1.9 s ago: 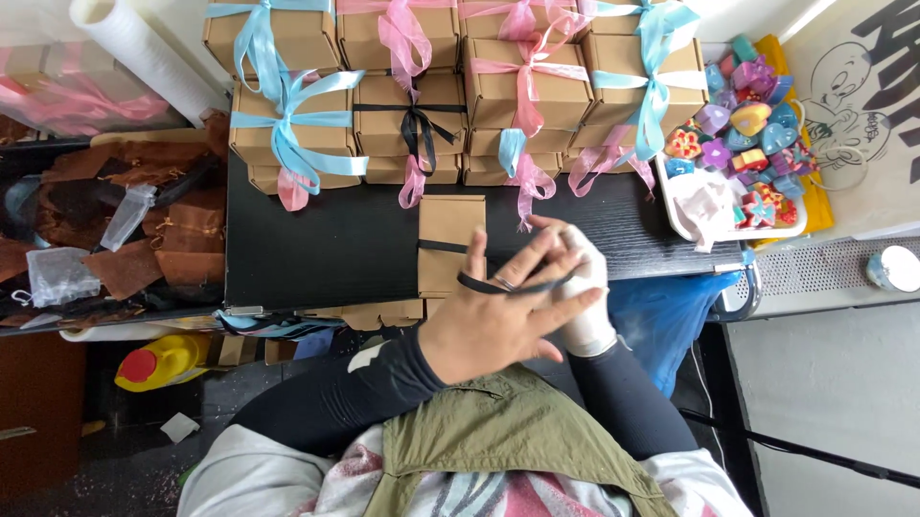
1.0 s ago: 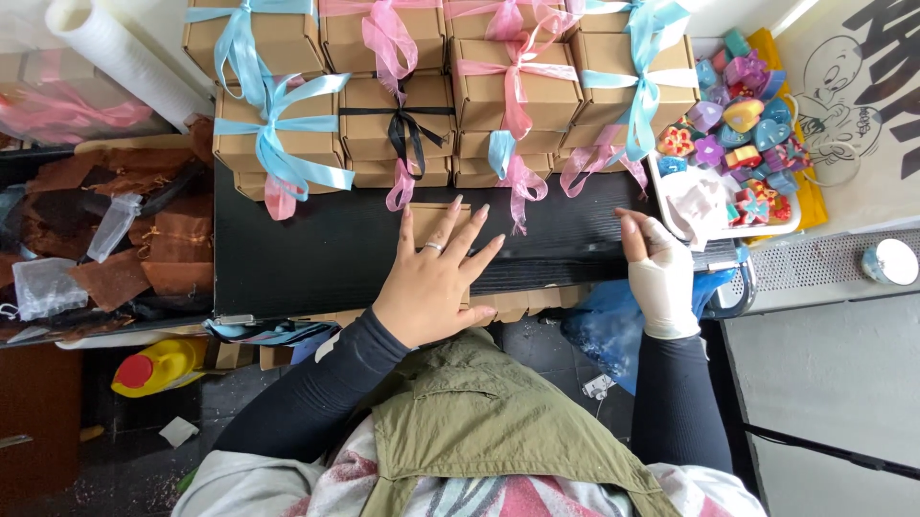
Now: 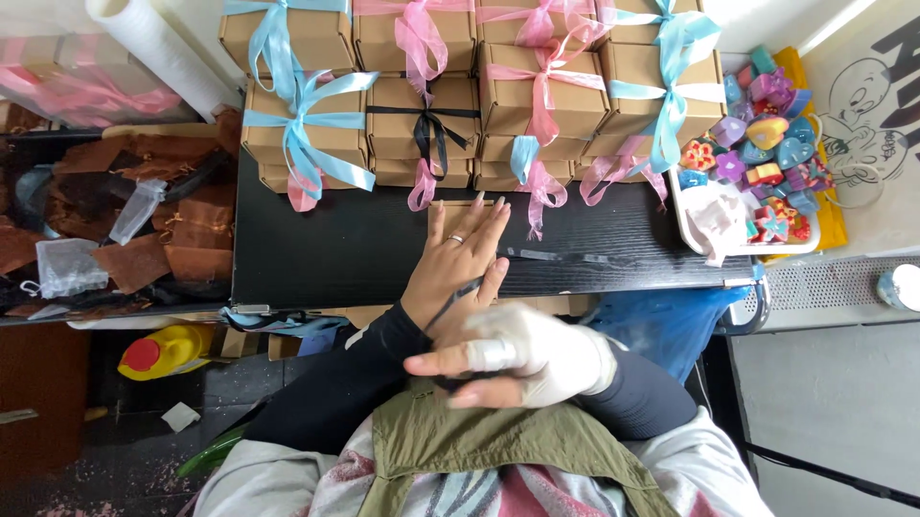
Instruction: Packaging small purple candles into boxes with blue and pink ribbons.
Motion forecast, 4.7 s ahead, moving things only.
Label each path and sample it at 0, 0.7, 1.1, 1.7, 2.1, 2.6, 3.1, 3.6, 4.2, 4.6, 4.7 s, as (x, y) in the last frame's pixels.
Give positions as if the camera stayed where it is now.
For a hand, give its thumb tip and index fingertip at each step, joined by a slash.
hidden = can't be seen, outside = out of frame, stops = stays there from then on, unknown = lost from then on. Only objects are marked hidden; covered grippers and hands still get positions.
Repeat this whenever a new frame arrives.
small closed cardboard box: (463, 247) (469, 252) (470, 256) (506, 264) (509, 272) (524, 289) (567, 268) (535, 245) (478, 275) stops
black ribbon: (460, 294) (468, 277) (479, 259) (500, 269) (498, 274) (525, 295) (532, 263) (538, 238) (480, 287) (480, 269) (481, 268)
left hand: (503, 261)/(502, 205) (494, 255)/(491, 194) (484, 250)/(485, 190) (486, 261)/(481, 219) (476, 262)/(474, 221) (449, 273)/(461, 235) (481, 324)/(481, 326) (488, 315)/(501, 309) (451, 275)/(440, 239) (457, 258)/(424, 212) (457, 257)/(423, 212)
right hand: (452, 398)/(410, 358) (493, 245)/(498, 218) (523, 227)/(520, 205) (542, 283)/(559, 275) (540, 297)/(546, 312) (573, 302)/(565, 319) (610, 315)/(554, 264) (587, 278)/(545, 260) (525, 292)/(542, 296) (522, 254)/(507, 264) (526, 243)/(510, 260)

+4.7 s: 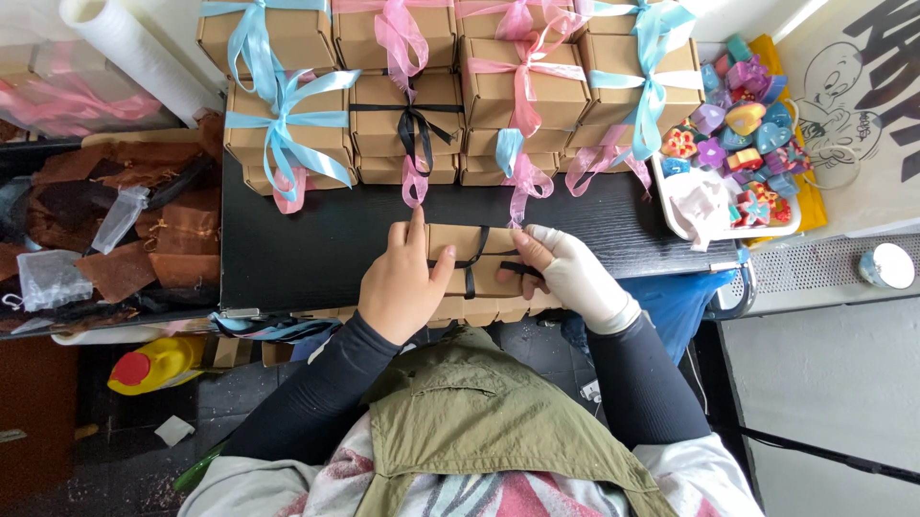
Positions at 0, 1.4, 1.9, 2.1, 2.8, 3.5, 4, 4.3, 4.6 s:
small closed cardboard box: (473, 261) (474, 263) (479, 258) (483, 262) (487, 259) (491, 260) (486, 250) stops
black ribbon: (474, 260) (469, 256) (480, 258) (484, 259) (490, 248) (508, 272) (487, 250) (481, 249) (480, 254)
left hand: (450, 250)/(414, 206) (407, 217)/(405, 209) (478, 266)/(470, 256) (479, 267)/(471, 259) (487, 252)/(477, 256) (506, 253)/(482, 254) (485, 288)/(483, 220) (464, 267)/(429, 256) (456, 272)/(436, 271)
right hand: (519, 234)/(503, 252) (530, 231)/(508, 246) (523, 252)/(504, 268) (526, 234)/(515, 247) (488, 286)/(498, 258) (571, 385)/(564, 369) (522, 301)/(535, 297) (506, 263)/(525, 239) (494, 274)/(517, 265)

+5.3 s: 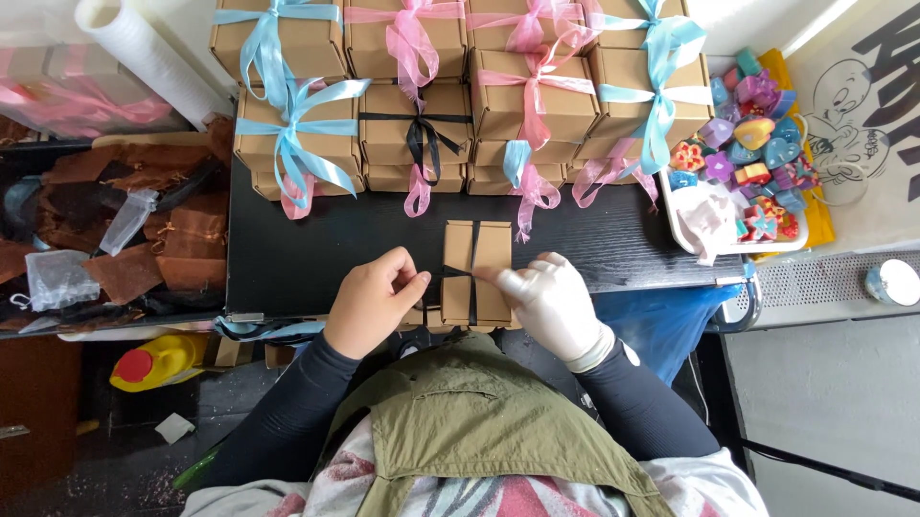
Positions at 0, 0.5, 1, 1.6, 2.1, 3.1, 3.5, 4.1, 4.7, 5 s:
left hand: (428, 277)/(405, 285) (473, 369)/(452, 349) (465, 297)/(440, 294) (434, 268)/(423, 267) (412, 264)/(420, 282) (416, 315)/(405, 313) (430, 340)/(419, 338) (454, 273)/(475, 266) (467, 276)/(472, 244) (458, 273)/(455, 277)
right hand: (511, 289)/(482, 270) (508, 291)/(473, 265) (509, 290)/(475, 269) (506, 289)/(476, 270) (506, 293)/(474, 269) (504, 289)/(472, 269) (495, 284)/(472, 270) (497, 281)/(477, 271) (492, 283)/(480, 276) (499, 262)/(500, 249)

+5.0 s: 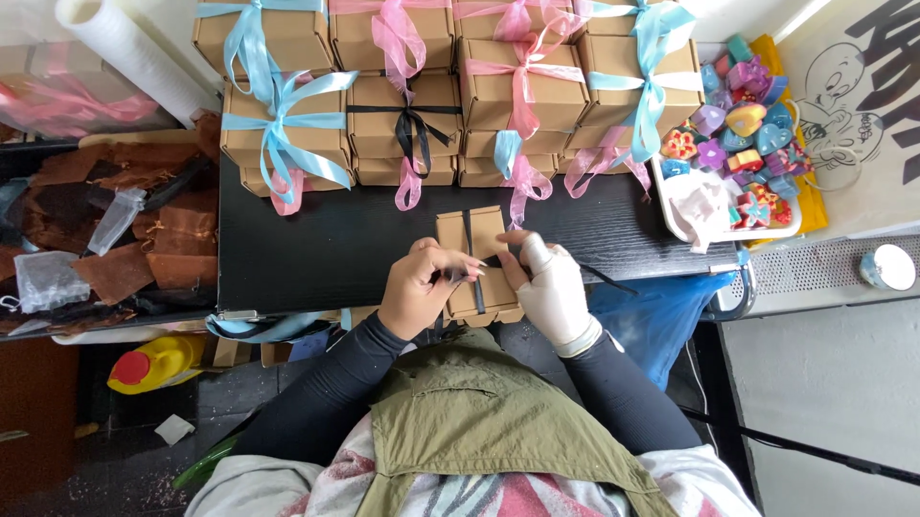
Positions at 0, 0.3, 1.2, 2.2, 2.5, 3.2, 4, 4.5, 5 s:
small closed cardboard box: (476, 261) (481, 263) (478, 265) (481, 264) (495, 267) (498, 270) (402, 180) (450, 94) (446, 41)
black ribbon: (477, 267) (486, 270) (479, 271) (496, 266) (491, 270) (497, 273) (408, 175) (458, 84) (451, 30)
left hand: (460, 267)/(457, 270) (477, 265)/(469, 255) (476, 260)/(482, 260) (481, 276)/(463, 234) (431, 266)/(397, 249) (467, 307)/(436, 257) (461, 222)/(373, 184) (505, 133)/(419, 86) (427, 230)/(408, 208)
right hand: (501, 255)/(502, 242) (512, 262)/(535, 258) (503, 289)/(512, 286) (513, 281)/(525, 272) (534, 281)/(545, 274) (538, 269)/(536, 258) (552, 276)/(538, 269) (585, 274)/(570, 271) (544, 294)/(538, 293)

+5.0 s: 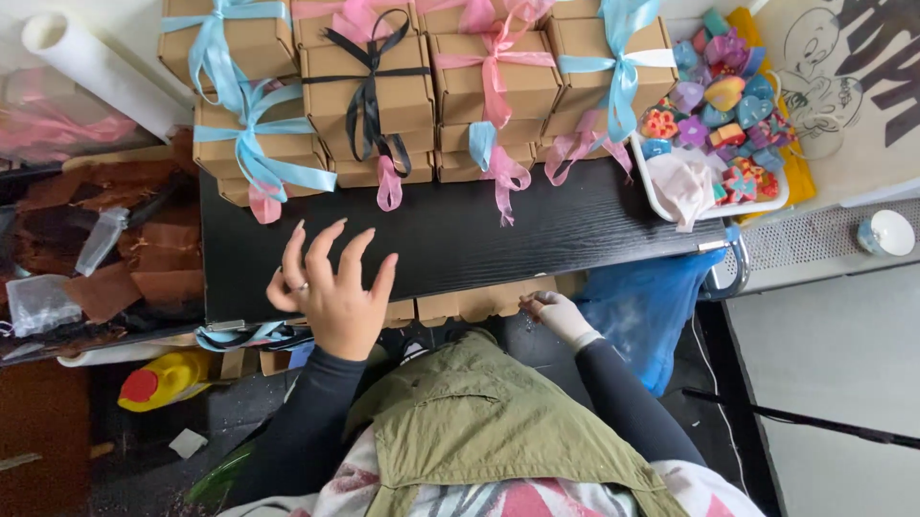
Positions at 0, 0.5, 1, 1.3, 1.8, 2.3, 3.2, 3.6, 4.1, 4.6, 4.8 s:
open cardboard box: hidden hidden (498, 302) (537, 306) (532, 292) (451, 208) stops
left hand: (391, 255)/(368, 235) (381, 266)/(364, 255) (378, 255)/(363, 246) (444, 309)/(429, 311) (489, 325)/(521, 298) (421, 235)/(427, 215) (556, 334)/(556, 318) (548, 321)/(555, 299) (545, 315)/(549, 282) (548, 333)/(545, 311) (546, 333)/(542, 321)
right hand: (526, 301)/(520, 300) (479, 288)/(507, 279) (515, 284)/(505, 283) (559, 305)/(545, 301) (650, 301)/(590, 305) (641, 294)/(693, 289) (593, 275)/(574, 279) (544, 328)/(548, 289) (561, 303)/(561, 296) (588, 288)/(572, 287) (607, 284)/(587, 293)

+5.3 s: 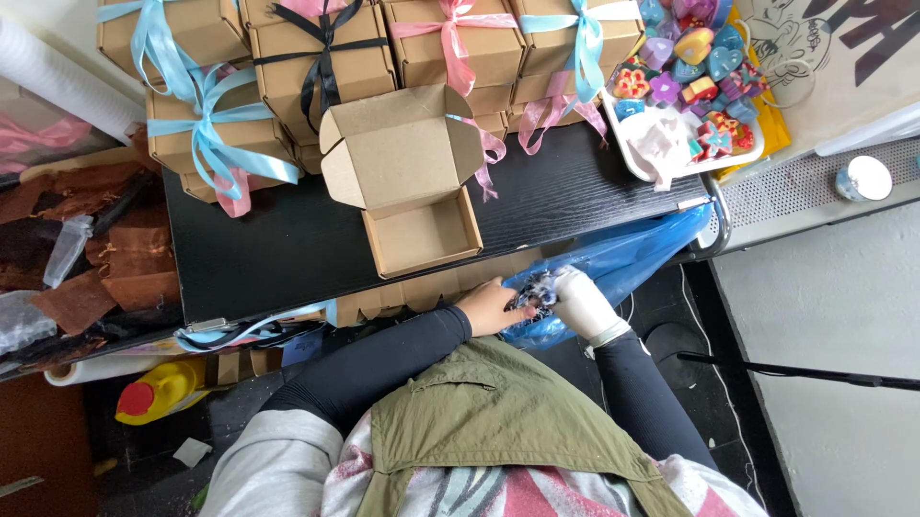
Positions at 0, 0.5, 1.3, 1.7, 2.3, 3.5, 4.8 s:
clump of shredded paper filler: (542, 290) (590, 272) (556, 285) (584, 282) (496, 294) (469, 253) (426, 238)
left hand: (534, 310)/(510, 308) (525, 308)/(512, 305) (514, 309)/(507, 303) (522, 320)/(522, 277) (485, 250)/(531, 273) (441, 220)/(493, 197) (423, 265)/(410, 227)
right hand: (540, 299)/(536, 289) (580, 272)/(582, 268) (554, 307)/(563, 294) (586, 273)/(575, 294) (480, 299)/(496, 273) (409, 372)/(382, 316) (479, 272)/(484, 240)

